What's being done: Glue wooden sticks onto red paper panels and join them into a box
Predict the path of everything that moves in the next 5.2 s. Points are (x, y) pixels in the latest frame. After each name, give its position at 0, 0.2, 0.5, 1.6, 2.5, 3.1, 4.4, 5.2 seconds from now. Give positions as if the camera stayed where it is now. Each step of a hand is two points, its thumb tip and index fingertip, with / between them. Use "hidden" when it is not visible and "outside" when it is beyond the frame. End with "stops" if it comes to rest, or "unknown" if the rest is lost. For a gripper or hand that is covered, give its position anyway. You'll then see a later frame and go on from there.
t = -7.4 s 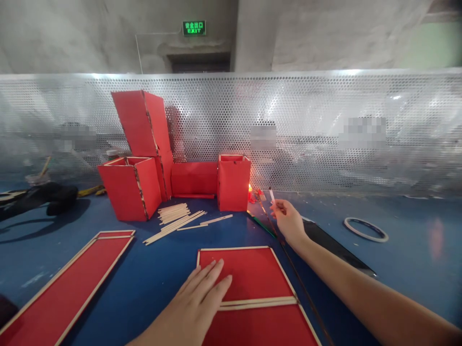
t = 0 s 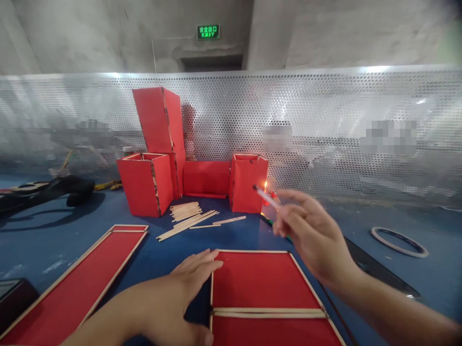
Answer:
short translucent hot glue stick: (268, 198) (250, 238) (253, 252) (308, 249) (307, 265) (306, 265) (305, 265) (278, 220)
left hand: outside/(220, 261) outside/(217, 255) outside/(218, 259) (214, 337)/(220, 290) (216, 310)/(219, 312) (219, 310)/(221, 314) (220, 313)/(222, 319) (214, 338)/(225, 275)
right hand: (281, 205)/(278, 198) (264, 246)/(261, 250) (269, 251)/(267, 251) (315, 278)/(301, 276) (314, 309)/(308, 309) (314, 305)/(306, 308) (312, 305)/(307, 310) (297, 203)/(274, 214)

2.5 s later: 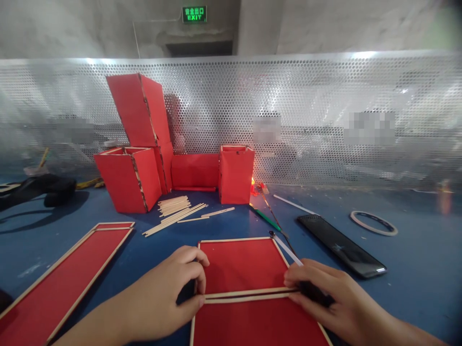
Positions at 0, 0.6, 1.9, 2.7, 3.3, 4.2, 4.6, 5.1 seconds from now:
short translucent hot glue stick: (287, 250) (286, 250) (285, 250) (254, 209) (240, 245) (223, 264) (217, 269) (216, 269)
left hand: (198, 299)/(201, 301) (202, 298)/(204, 302) (203, 301)/(204, 306) (194, 325)/(208, 265) (200, 326)/(208, 259) (201, 328)/(206, 260) (200, 326)/(206, 257) (201, 324)/(206, 257)
right hand: (292, 290)/(286, 290) (292, 286)/(285, 289) (290, 286)/(285, 292) (271, 191)/(252, 204) (244, 223)/(241, 242) (229, 259)/(225, 259) (216, 270)/(217, 268) (214, 269)/(216, 267)

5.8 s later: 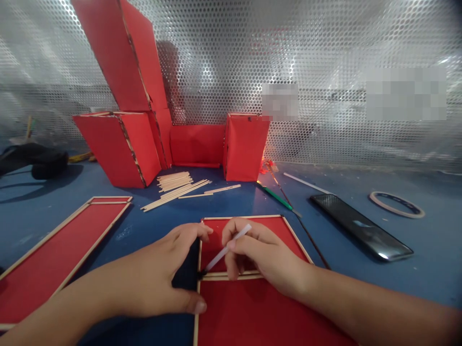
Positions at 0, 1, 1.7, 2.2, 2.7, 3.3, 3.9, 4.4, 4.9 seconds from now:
short translucent hot glue stick: (226, 250) (265, 246) (260, 247) (257, 250) (260, 253) (272, 271) (325, 255) (332, 260) (334, 260)
left hand: (207, 308)/(211, 234) (206, 299)/(213, 250) (212, 278)/(224, 271) (215, 276)/(227, 280) (215, 275)/(227, 278) (214, 275)/(224, 283) (217, 271)/(223, 282) stops
right hand: (229, 249)/(228, 245) (265, 246)/(270, 253) (260, 243)/(261, 252) (258, 248)/(258, 257) (261, 253)/(262, 262) (287, 262)/(286, 284) (321, 251)/(314, 259) (323, 253)/(327, 268) (327, 254)/(329, 269)

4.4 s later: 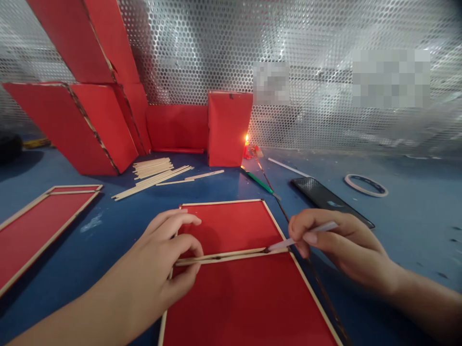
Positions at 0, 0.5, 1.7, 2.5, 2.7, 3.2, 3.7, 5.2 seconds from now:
short translucent hot glue stick: (301, 238) (304, 238) (305, 239) (326, 231) (327, 231) (323, 231) (321, 229) (297, 241)
right hand: (293, 232)/(296, 246) (298, 233)/(298, 247) (300, 233)/(302, 251) (323, 229)/(326, 245) (322, 228)/(327, 243) (315, 228)/(324, 242) (317, 227)/(320, 240) (290, 237)/(291, 252)

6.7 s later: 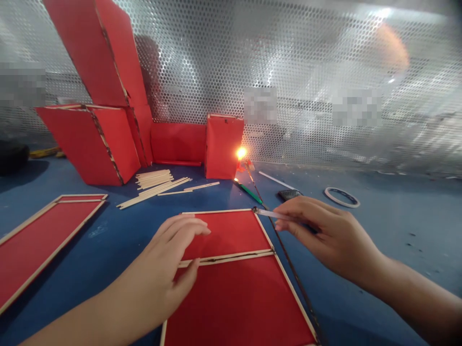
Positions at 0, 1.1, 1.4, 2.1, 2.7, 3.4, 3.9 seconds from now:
short translucent hot glue stick: (276, 215) (213, 190) (167, 187) (161, 196) (165, 196) (169, 202) (184, 213)
flat wooden stick: (201, 186) (201, 186) (201, 186) (201, 186) (201, 191) (239, 223) (240, 237)
left hand: (193, 258)/(210, 236) (213, 204)/(211, 195) (183, 190)/(180, 194) (170, 192)/(171, 198) (170, 193)/(173, 196) (174, 200)/(177, 203) (190, 213)/(193, 224)
right hand: (280, 217)/(273, 219) (212, 210)/(229, 202) (170, 200)/(189, 201) (198, 187)/(199, 181) (197, 194)/(198, 189) (214, 231)/(214, 254) (219, 245)/(209, 259)

